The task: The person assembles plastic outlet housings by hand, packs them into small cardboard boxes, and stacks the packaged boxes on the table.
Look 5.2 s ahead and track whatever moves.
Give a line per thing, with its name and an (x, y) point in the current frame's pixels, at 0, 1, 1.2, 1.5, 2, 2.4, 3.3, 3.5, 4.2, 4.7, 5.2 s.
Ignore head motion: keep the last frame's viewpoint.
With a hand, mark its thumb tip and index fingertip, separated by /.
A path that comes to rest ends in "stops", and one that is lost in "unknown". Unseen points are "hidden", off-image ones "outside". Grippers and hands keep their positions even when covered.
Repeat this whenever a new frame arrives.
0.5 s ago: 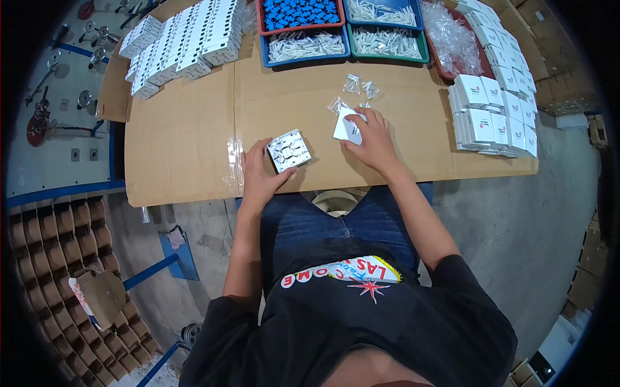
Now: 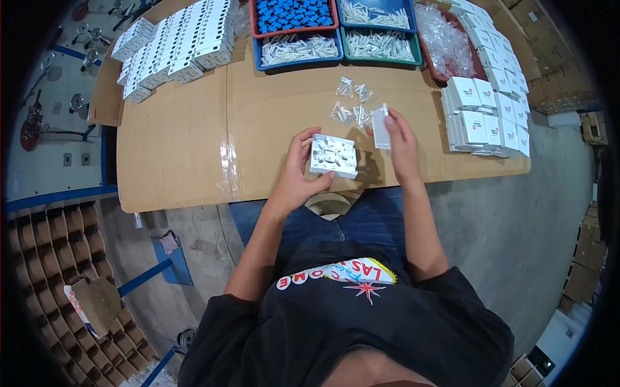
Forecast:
white plastic outlet housing: (333, 156) (315, 160) hidden hidden hidden hidden hidden hidden hidden hidden hidden
small white cardboard box: (381, 127) (323, 154) (320, 155) (314, 145) (344, 162) (344, 148) (494, 95) (493, 95) (490, 100) stops
left hand: (333, 175)/(319, 131) (292, 139)/(317, 121) (295, 141)/(319, 122) (315, 146)/(314, 121) (354, 174)/(352, 137) (331, 142)/(336, 128) (371, 182)/(372, 167) (372, 183)/(374, 169) (366, 182)/(368, 171) stops
right hand: (385, 119)/(379, 110) (321, 160)/(330, 132) (318, 164)/(327, 134) (317, 170)/(324, 133) (366, 123)/(348, 142) (346, 172)/(360, 145) (481, 100)/(496, 94) (481, 102)/(495, 96) (470, 71)/(474, 81) (470, 74)/(473, 84) (471, 77)/(472, 80)

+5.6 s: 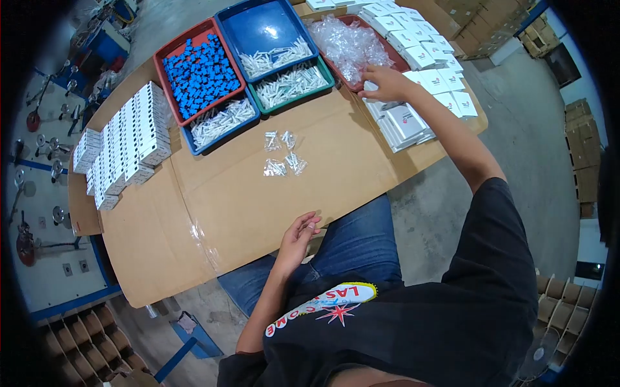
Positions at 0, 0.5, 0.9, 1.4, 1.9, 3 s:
small clear bag of screws: (288, 139) (288, 139) (289, 141) (303, 134) (314, 154) (315, 158)
left hand: (312, 222)/(315, 213) (291, 216)/(291, 205) (227, 221)/(221, 212) (234, 226)/(223, 216) (235, 226)/(223, 218) outside
right hand: (362, 95)/(365, 81) (349, 95)/(349, 88) (302, 146)/(295, 138) (307, 135)/(308, 131) (310, 145)/(308, 144) (312, 150)/(308, 150)

